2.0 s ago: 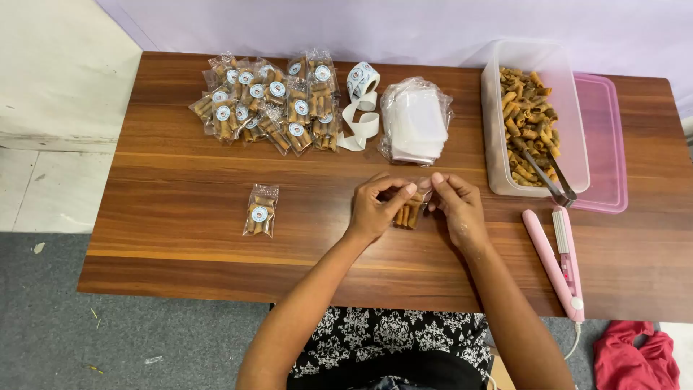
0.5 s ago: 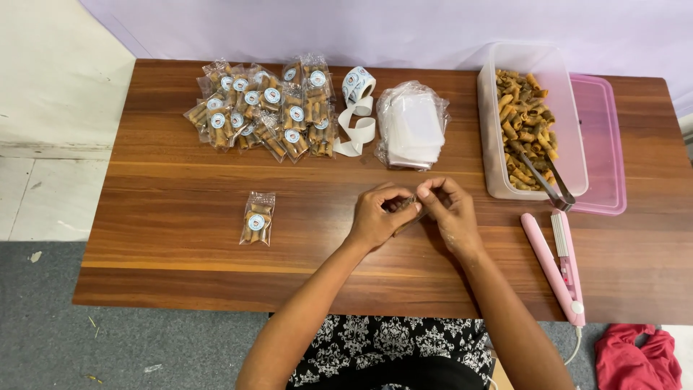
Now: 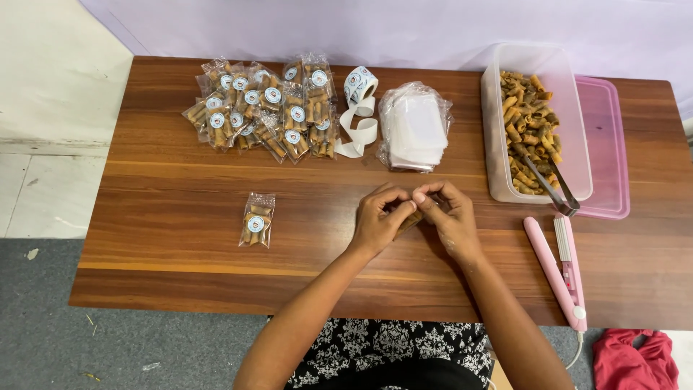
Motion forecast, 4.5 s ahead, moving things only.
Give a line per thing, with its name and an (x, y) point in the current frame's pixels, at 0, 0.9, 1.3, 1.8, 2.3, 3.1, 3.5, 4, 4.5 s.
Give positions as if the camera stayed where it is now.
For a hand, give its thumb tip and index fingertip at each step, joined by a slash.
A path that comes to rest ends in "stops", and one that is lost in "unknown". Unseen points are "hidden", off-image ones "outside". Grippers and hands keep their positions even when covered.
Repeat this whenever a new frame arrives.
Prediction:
small clear bag of snack rolls: (410, 216) (406, 218) (406, 215) (411, 214) (417, 212) (446, 222) (501, 254) (485, 258) (385, 216)
pink heat sealer: (561, 272) (561, 272) (561, 272) (561, 272) (561, 272) (561, 272) (571, 265) (550, 260) (470, 231)
left hand: (415, 202)/(414, 204) (409, 190)/(406, 189) (418, 199)/(411, 193) (421, 201)/(411, 185) (423, 198)/(419, 189) (447, 200)/(450, 198) (503, 239)/(505, 237) (489, 242)/(490, 241) (386, 195)/(389, 191)
right hand: (420, 193)/(421, 187) (410, 200)/(417, 189) (413, 204)/(420, 197) (418, 199)/(425, 196) (428, 186)/(432, 184) (463, 214)/(470, 196) (563, 260)/(614, 247) (545, 267)/(581, 256) (466, 248)/(475, 215)

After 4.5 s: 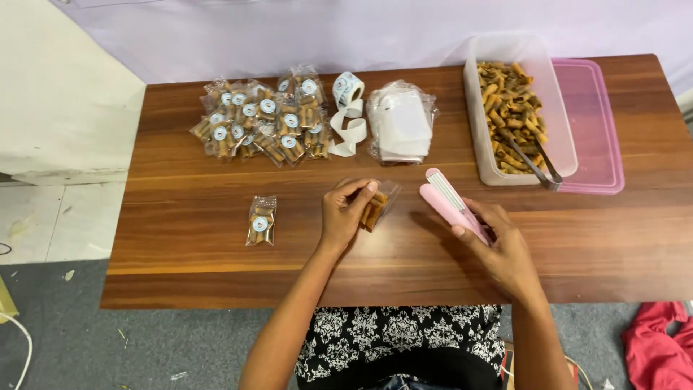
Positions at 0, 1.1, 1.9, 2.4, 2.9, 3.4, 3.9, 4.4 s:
small clear bag of snack rolls: (376, 206) (374, 212) (375, 217) (376, 219) (374, 211) (366, 207) (364, 197) (382, 206)
pink heat sealer: (461, 216) (430, 221) (427, 222) (427, 222) (452, 209) (445, 206) (453, 210) (453, 210)
left hand: (375, 186)/(378, 182) (376, 193)/(373, 189) (380, 196)/(376, 192) (380, 198)/(377, 194) (374, 193)/(371, 190) (362, 187)/(359, 188) (373, 194)/(366, 182) (376, 197)/(371, 182)
right hand: (455, 230)/(463, 199) (424, 234)/(427, 207) (423, 231)/(425, 211) (425, 231)/(426, 213) (444, 221)/(462, 197) (430, 213)/(453, 179) (373, 205)/(374, 185) (399, 198)/(398, 196)

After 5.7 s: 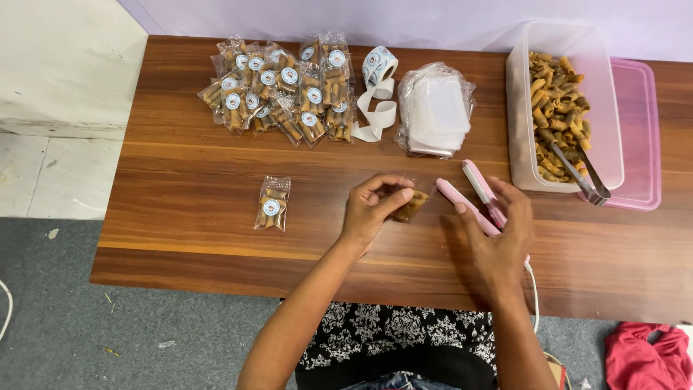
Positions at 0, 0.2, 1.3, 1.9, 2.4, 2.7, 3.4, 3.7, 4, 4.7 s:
small clear bag of snack rolls: (408, 202) (409, 203) (409, 207) (412, 209) stops
pink heat sealer: (484, 209) (483, 208) (461, 216) (463, 218) (465, 220) (465, 219) (456, 215) stops
right hand: (456, 205)/(492, 181) (464, 219)/(510, 187) (457, 232)/(467, 202) (458, 229)/(464, 207) (463, 230)/(469, 210) (464, 232)/(467, 209) (453, 230)/(459, 203) (449, 225)/(457, 202) stops

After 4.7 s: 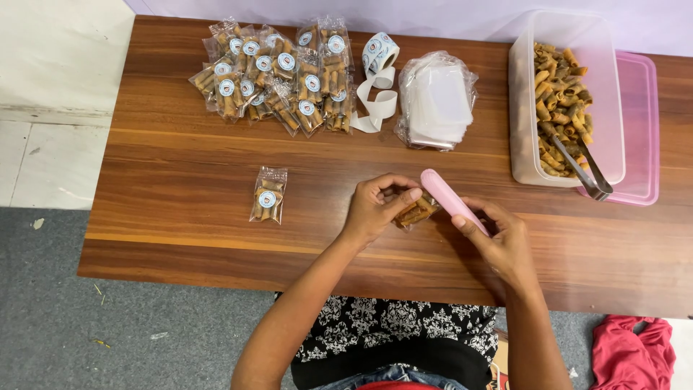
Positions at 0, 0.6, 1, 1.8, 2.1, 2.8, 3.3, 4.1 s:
small clear bag of snack rolls: (415, 208) (417, 199) (420, 199) (421, 178) (417, 178) (417, 165) (420, 173) (405, 192)
pink heat sealer: (458, 209) (508, 207) (516, 208) (527, 219) stops
left hand: (420, 193)/(417, 183) (410, 187)/(409, 182) (411, 186)/(408, 182) (407, 152)/(406, 148) (410, 153)/(408, 145) (415, 166)/(415, 153) (414, 175)/(406, 158) (399, 201)/(391, 179)
right hand: (456, 218)/(461, 197) (497, 219)/(528, 197) (503, 214)/(537, 188) (439, 169)/(446, 151) (426, 175)/(431, 163) (437, 172)/(446, 155) (427, 177)/(440, 161) (415, 198)/(419, 187)

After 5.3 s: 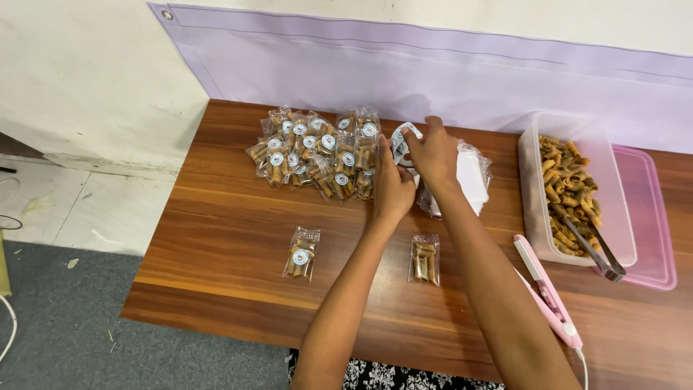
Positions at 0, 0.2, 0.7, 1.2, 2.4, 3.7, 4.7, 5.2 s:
roll of round label stickers: (406, 141) (406, 138) (413, 153) (394, 195) (414, 199) (410, 198) (404, 196) (397, 204)
left hand: (402, 173)/(382, 135) (414, 177)/(389, 140) (381, 167)/(378, 150) (393, 200)/(371, 179) (401, 208)/(396, 189) (399, 207)/(408, 201) (398, 204)/(398, 203) (402, 211)/(385, 198)
right hand: (405, 129)/(426, 121) (403, 131)/(427, 118) (419, 143)/(430, 133) (410, 186)/(415, 171) (420, 210)/(434, 195) (422, 208)/(425, 194) (409, 216)/(409, 217) (414, 208)/(429, 186)

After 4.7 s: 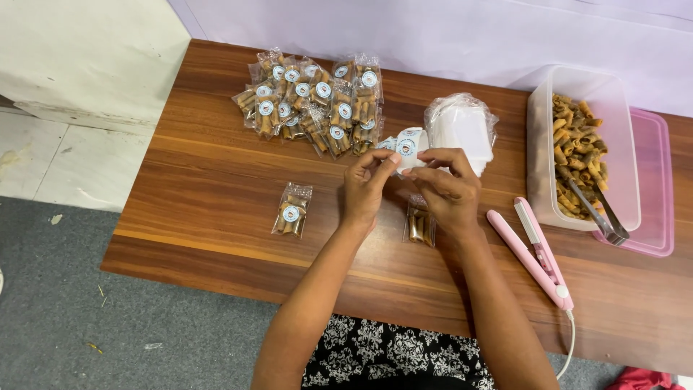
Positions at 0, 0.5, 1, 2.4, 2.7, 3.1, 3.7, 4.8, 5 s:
roll of round label stickers: (405, 148) (397, 157) (417, 121) (416, 113) stops
single round label sticker: hidden (408, 159) (434, 135) (430, 219) (430, 215) (427, 221) (423, 221) (422, 219) (427, 214)
left hand: (398, 157)/(398, 157) (402, 164)/(385, 150) (427, 145)/(433, 97) (417, 213)/(420, 205) (413, 219)/(415, 210) (412, 221)/(412, 211) (411, 219)/(410, 211) (418, 227)/(411, 214) (418, 224)/(412, 216)
right hand: (409, 171)/(410, 171) (415, 162)/(433, 137) (439, 143)/(466, 129) (430, 213)/(426, 205) (431, 213)/(429, 202) (429, 220)/(436, 182) (427, 220)/(434, 190) (430, 228)/(438, 190) (430, 225)/(443, 185)

